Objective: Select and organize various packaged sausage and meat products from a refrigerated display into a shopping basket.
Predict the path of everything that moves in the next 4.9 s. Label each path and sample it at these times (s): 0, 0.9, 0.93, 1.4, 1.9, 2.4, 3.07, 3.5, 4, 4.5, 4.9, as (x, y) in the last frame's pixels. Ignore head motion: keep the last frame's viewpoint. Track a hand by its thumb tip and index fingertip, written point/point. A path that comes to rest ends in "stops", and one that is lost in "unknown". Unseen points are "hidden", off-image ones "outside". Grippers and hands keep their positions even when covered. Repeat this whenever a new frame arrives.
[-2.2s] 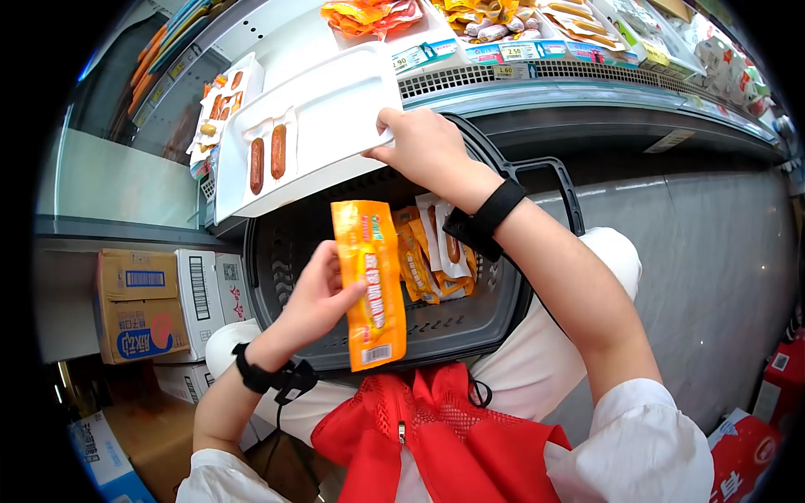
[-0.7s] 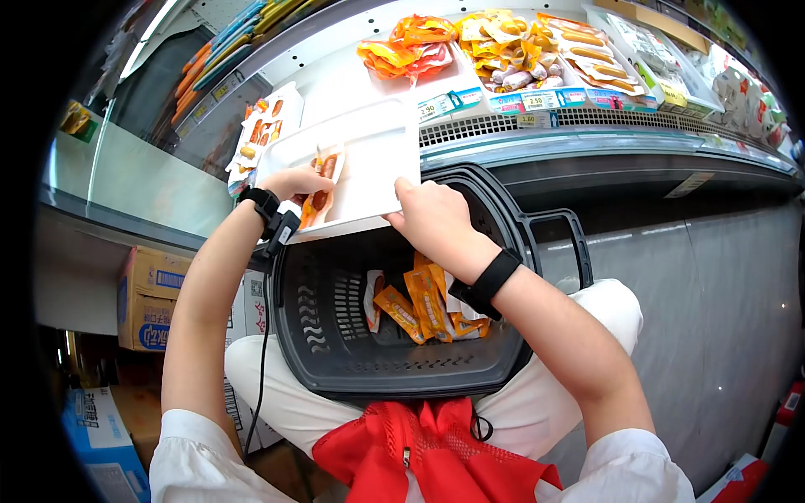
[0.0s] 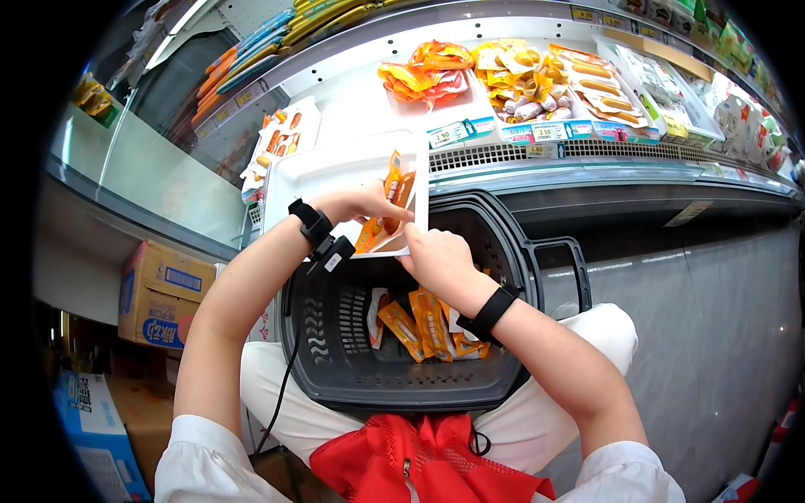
empty white plastic tray: (342, 186) (358, 201) (357, 201) (302, 215) (320, 139) (331, 129) (328, 131) stops
orange sausage packet: (379, 211) (274, 222) (265, 229) (201, 247) (199, 245) (215, 222) (243, 223) (245, 227) (365, 264) (462, 307) (367, 327)
pair of orange and white sausage packets: (400, 201) (269, 219) (263, 225) (210, 240) (217, 234) (237, 211) (264, 217) (279, 220) (360, 228) (348, 226) (372, 232)
left hand: (408, 212)/(394, 200) (284, 230)/(295, 202) (277, 236)/(289, 208) (215, 241)/(223, 223) (210, 232)/(220, 220) (225, 212)/(235, 202) (250, 217)/(261, 206) (256, 217)/(264, 206) (329, 246)/(330, 231) (309, 242)/(313, 235) (313, 242)/(326, 240)
right hand: (405, 253)/(415, 237) (413, 244)/(405, 224) (413, 246)/(405, 229) (301, 261)/(314, 254) (281, 176)/(290, 169) (312, 176)/(309, 163) (349, 178)/(351, 154) (290, 174)/(303, 185) (352, 253)/(359, 255) (452, 280)/(469, 275) (319, 269)/(321, 257)

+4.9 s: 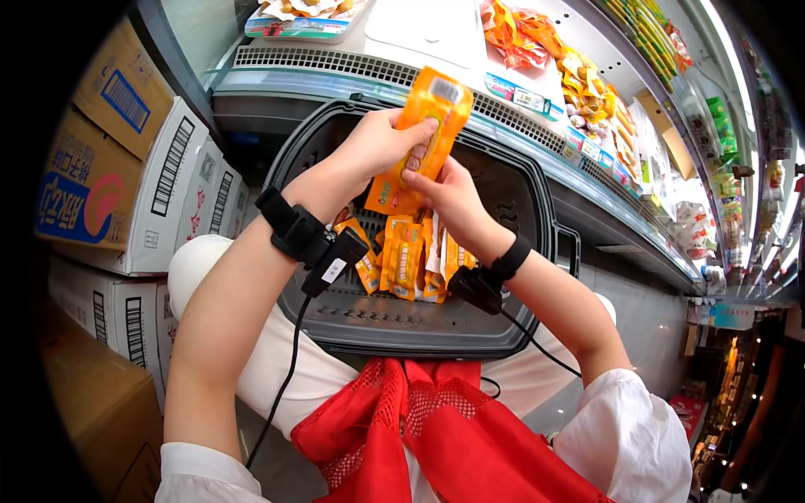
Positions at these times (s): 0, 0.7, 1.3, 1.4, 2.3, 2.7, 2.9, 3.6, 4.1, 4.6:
pair of orange and white sausage packets: (421, 141) (451, 241) stops
slim orange sausage packet: (362, 258) (362, 258) (362, 258) (362, 258) (362, 258) (359, 234) (347, 257) (400, 250) stops
white tray full of sausage packets: (306, 10) (306, 10) (306, 10) (306, 10) (306, 10) (306, 10) (306, 10) (306, 10) (322, 1) (324, 3)
left hand: (438, 128)/(428, 130) (404, 70)/(405, 71) (389, 65)/(393, 67) (385, 65)/(390, 65) (329, 7)/(339, 15) (357, 17)/(370, 24) (358, 20)/(370, 24) (326, 29)/(338, 28) (285, 25)/(295, 21) (281, 17)/(299, 14)
right hand: (410, 162)/(405, 146) (450, 227)/(450, 208) (706, 469)/outside (672, 475)/outside (347, 251)/(353, 243) (351, 243)/(354, 240) (348, 242)/(350, 233) (414, 216)/(421, 209) (334, 18)/(341, 32) (335, 15)/(333, 19)

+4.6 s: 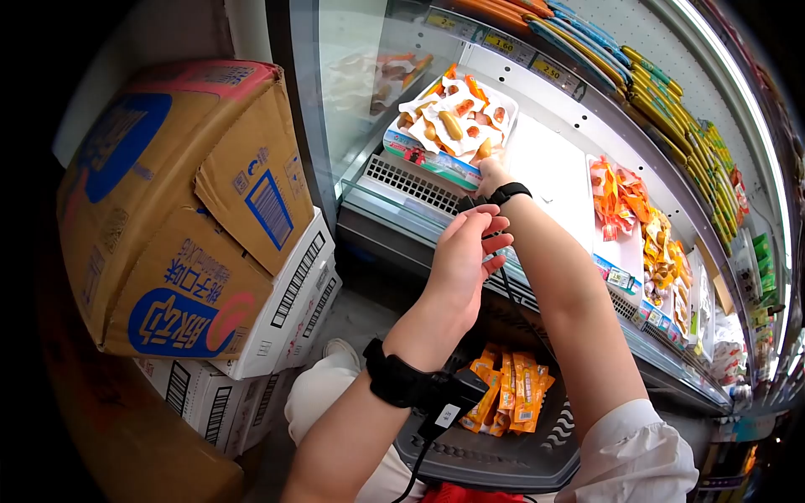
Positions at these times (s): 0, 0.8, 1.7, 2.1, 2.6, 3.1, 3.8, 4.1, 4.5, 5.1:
white tray full of sausage packets: (453, 123) (491, 167) (552, 266) (561, 273) (582, 270) (575, 263) (565, 267) (565, 257) (567, 263) (572, 269)
orange and white corn sausage packet: hidden (593, 279) (593, 279) (593, 279) (593, 279) (613, 274) (637, 292) (644, 295) (576, 394) (480, 385)
left hand: (482, 210)/(493, 206) (353, 184)/(356, 171) (533, 286)/(529, 289) (557, 317)/(554, 305) (579, 314)/(572, 309) (574, 311)/(577, 308) (569, 309)/(570, 310) (569, 304)/(571, 302) (564, 298)/(556, 299) (535, 276)/(535, 282)
right hand: (473, 154)/(469, 156) (542, 219)/(535, 218) (632, 296)/(626, 291) (621, 352)/(604, 350) (646, 345)/(635, 334) (620, 342)/(644, 309) (664, 324)/(657, 312) (671, 326)/(661, 310) (614, 397)/(599, 394) (428, 393)/(425, 389)

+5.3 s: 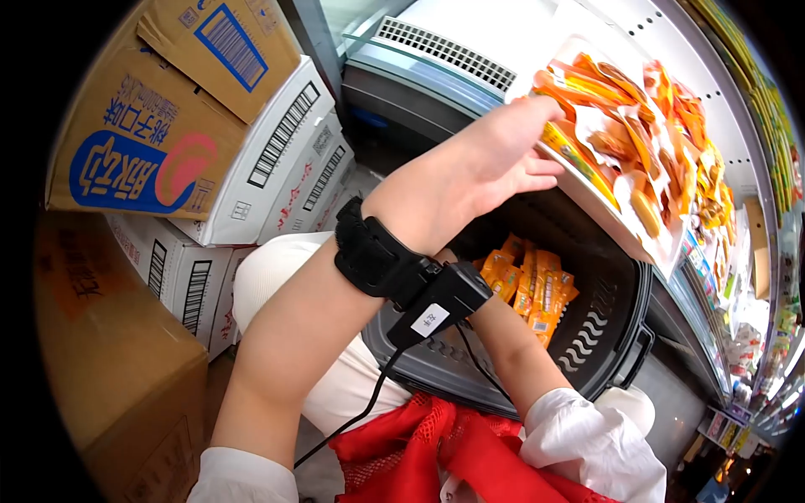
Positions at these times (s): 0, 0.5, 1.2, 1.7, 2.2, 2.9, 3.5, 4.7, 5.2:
orange and white corn sausage packet: (468, 271) (419, 256) (445, 277) stops
yellow and white sausage packet: hidden hidden hidden (513, 259) (584, 362) (596, 312) (730, 280) hidden hidden
left hand: (555, 104)/(563, 123) (548, 133)/(551, 144) (575, 156)/(580, 168) (566, 200)/(561, 200) (566, 286)/(570, 321) (589, 292)/(587, 272) (598, 261)/(595, 262) (598, 285)/(599, 286) (600, 288)/(600, 288)
right hand: (419, 254)/(421, 257) (432, 233)/(431, 242) (449, 210)/(445, 204) (527, 259)/(522, 234) (623, 389)/(618, 377) (605, 333)/(593, 322) (721, 293)/(719, 282) unknown

